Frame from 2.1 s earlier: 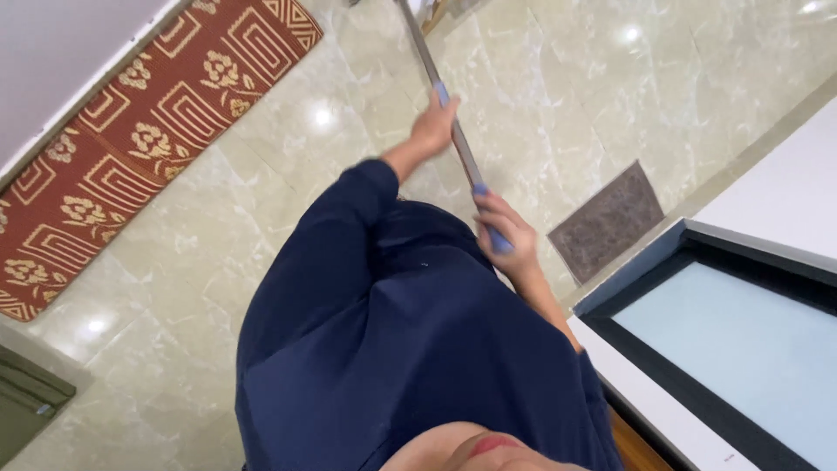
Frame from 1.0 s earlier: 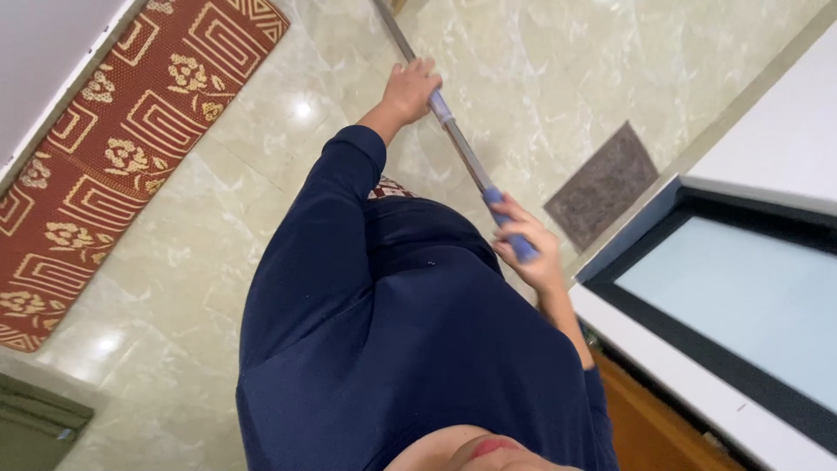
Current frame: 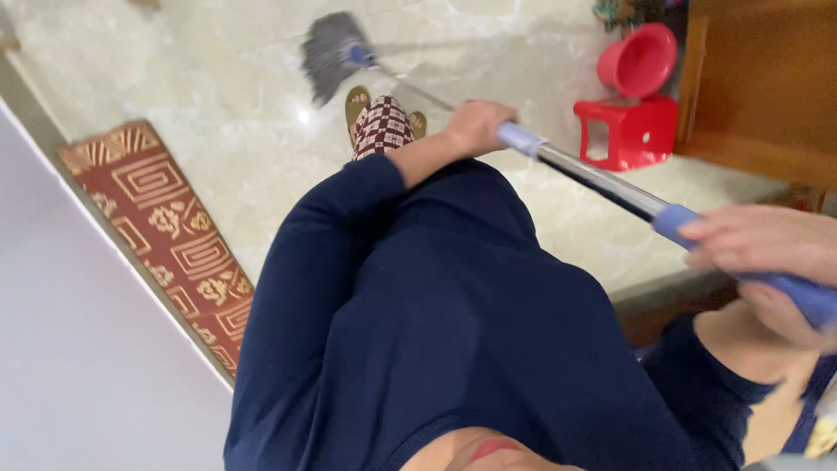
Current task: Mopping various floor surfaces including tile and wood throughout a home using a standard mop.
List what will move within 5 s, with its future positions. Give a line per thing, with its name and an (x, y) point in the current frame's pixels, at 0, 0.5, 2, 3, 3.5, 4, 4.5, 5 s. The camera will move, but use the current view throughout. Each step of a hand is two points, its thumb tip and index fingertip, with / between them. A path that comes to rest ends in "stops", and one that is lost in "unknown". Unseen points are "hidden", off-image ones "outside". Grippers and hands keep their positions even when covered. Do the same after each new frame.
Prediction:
gray string mop with metal pole and lavender grip: (517, 137) (545, 83) outside outside outside outside outside outside
left hand: (511, 139)/(508, 134) (544, 97)/(548, 93) (751, 34)/(761, 32) outside outside outside outside outside
right hand: (740, 285)/(710, 259) (633, 274)/(623, 251) outside outside outside outside outside outside

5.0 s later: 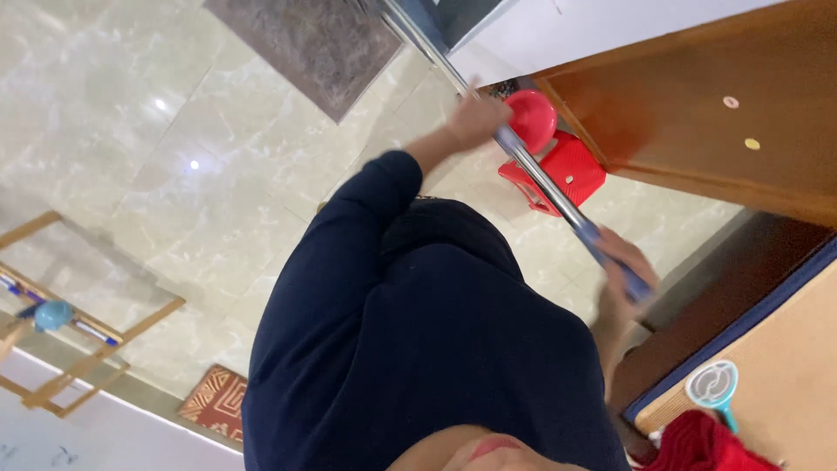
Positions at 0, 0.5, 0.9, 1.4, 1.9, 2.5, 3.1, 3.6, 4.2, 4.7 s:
gray string mop with metal pole and lavender grip: (507, 139) (328, 142) (148, 255) (78, 277) (48, 232) outside outside outside outside outside
left hand: (497, 124)/(497, 128) (346, 129)/(344, 121) (196, 230)/(181, 219) (149, 234)/(142, 232) (118, 203)/(108, 201) outside/(33, 3) outside outside outside outside
right hand: (605, 268)/(604, 255) (418, 205)/(411, 195) (159, 282)/(154, 285) (22, 328)/(12, 336) outside outside outside outside outside outside

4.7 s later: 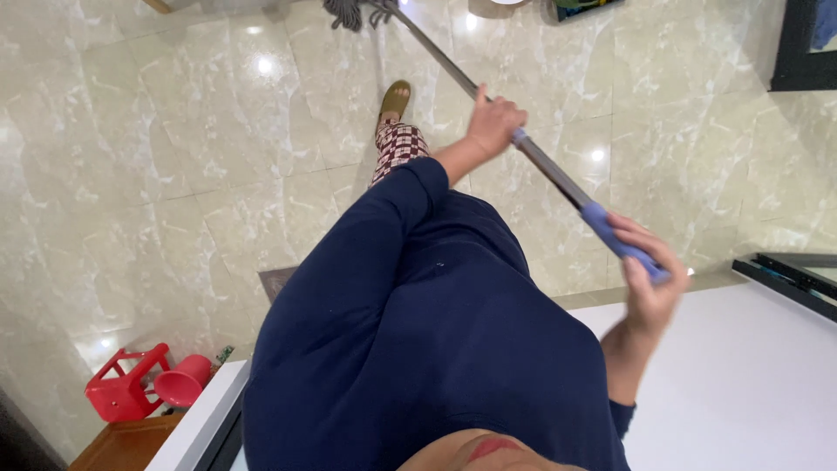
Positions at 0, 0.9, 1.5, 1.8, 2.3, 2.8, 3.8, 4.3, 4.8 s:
gray string mop with metal pole and lavender grip: (518, 137) outside outside outside outside (221, 227) (157, 378) (204, 439) outside
left hand: (518, 124)/(514, 132) (390, 19)/outside (460, 18)/outside (455, 32)/(458, 7) (421, 21)/outside (248, 192)/(252, 191) (201, 305)/(216, 302) (245, 354)/(254, 357) (262, 433)/(262, 435)
right hand: (622, 254)/(614, 233) (426, 54)/(419, 35) (516, 78)/(511, 63) (491, 103)/(491, 82) (442, 81)/(442, 65) (194, 369)/(202, 360) outside outside outside

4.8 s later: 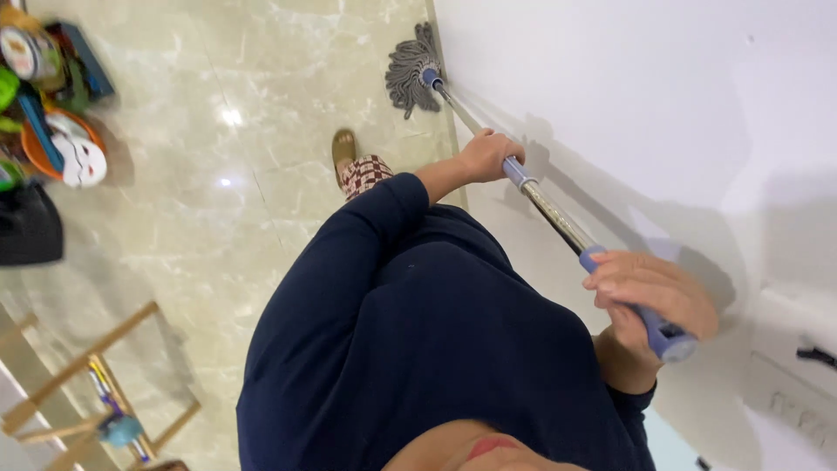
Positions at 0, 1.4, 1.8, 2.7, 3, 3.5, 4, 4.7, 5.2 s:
gray string mop with metal pole and lavender grip: (515, 171) (362, 54) (318, 19) outside outside outside outside outside outside
left hand: (509, 168)/(517, 168) (385, 69)/(397, 66) (350, 36)/(362, 26) outside outside outside outside outside outside
right hand: (604, 294)/(603, 291) (427, 105)/(426, 109) (343, 64)/(346, 66) outside outside unknown

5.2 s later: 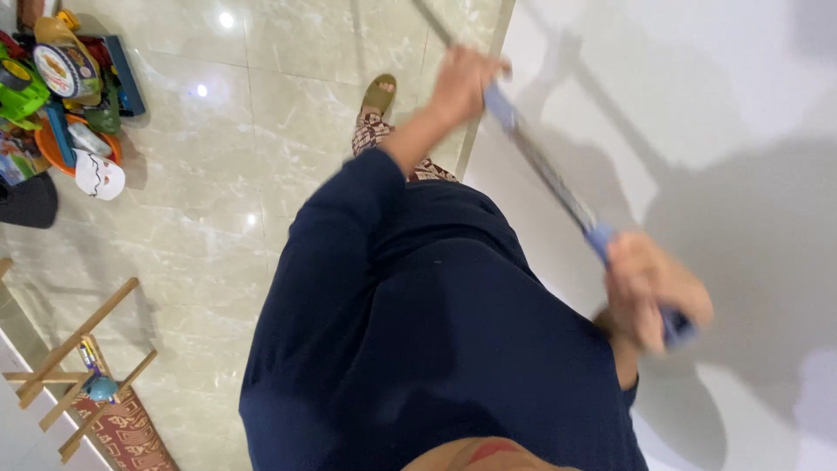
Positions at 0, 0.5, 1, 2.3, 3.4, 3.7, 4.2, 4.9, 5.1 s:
gray string mop with metal pole and lavender grip: (498, 105) (411, 108) (414, 101) (311, 84) (483, 168) (316, 98) (378, 130) (574, 183) (505, 155)
left hand: (482, 80)/(505, 75) (400, 86)/(420, 73) (411, 80)/(419, 75) (308, 64)/(311, 46) (495, 137)/(498, 143) (338, 74)/(350, 59) (381, 95)/(391, 87) (570, 152)/(578, 154) (500, 123)/(513, 132)
right hand: (638, 293)/(638, 299) (534, 249)/(524, 242) (524, 246)/(523, 233) (410, 201)/(397, 190) (600, 409)/(587, 370) (416, 229)/(398, 215) (494, 262)/(482, 246) (757, 411)/(764, 388) (722, 347)/(716, 333)

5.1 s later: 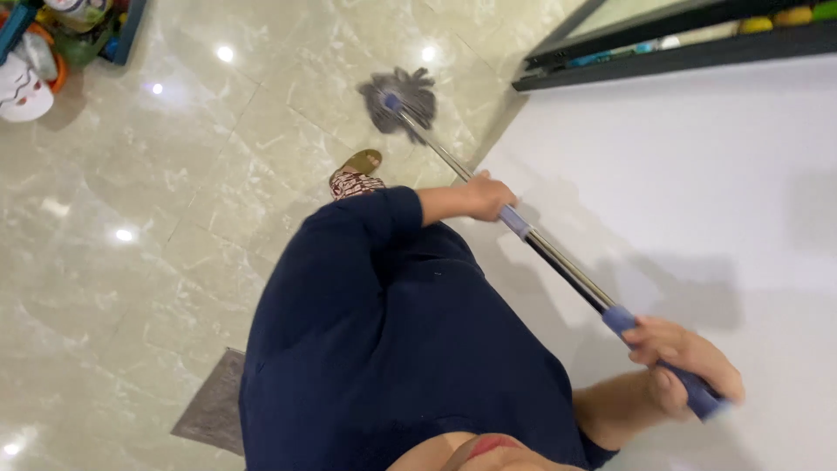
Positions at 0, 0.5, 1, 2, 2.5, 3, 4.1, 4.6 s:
gray string mop with metal pole and lavender grip: (513, 220) (327, 102) (373, 185) (379, 93) (480, 192) (392, 149) (452, 111) (337, 186)
left hand: (494, 208)/(501, 218) (329, 98)/(335, 99) (375, 182)/(385, 173) (382, 83)/(390, 83) (475, 178)/(477, 188) (394, 151)/(403, 138) (465, 110)/(464, 110) (350, 170)/(349, 171)
right hand: (666, 367)/(664, 353) (426, 187)/(421, 178) (497, 254)/(496, 245) (465, 200)/(462, 187) (592, 356)/(595, 338) (472, 255)/(467, 244) (543, 226)/(545, 209) (436, 239)/(432, 231)

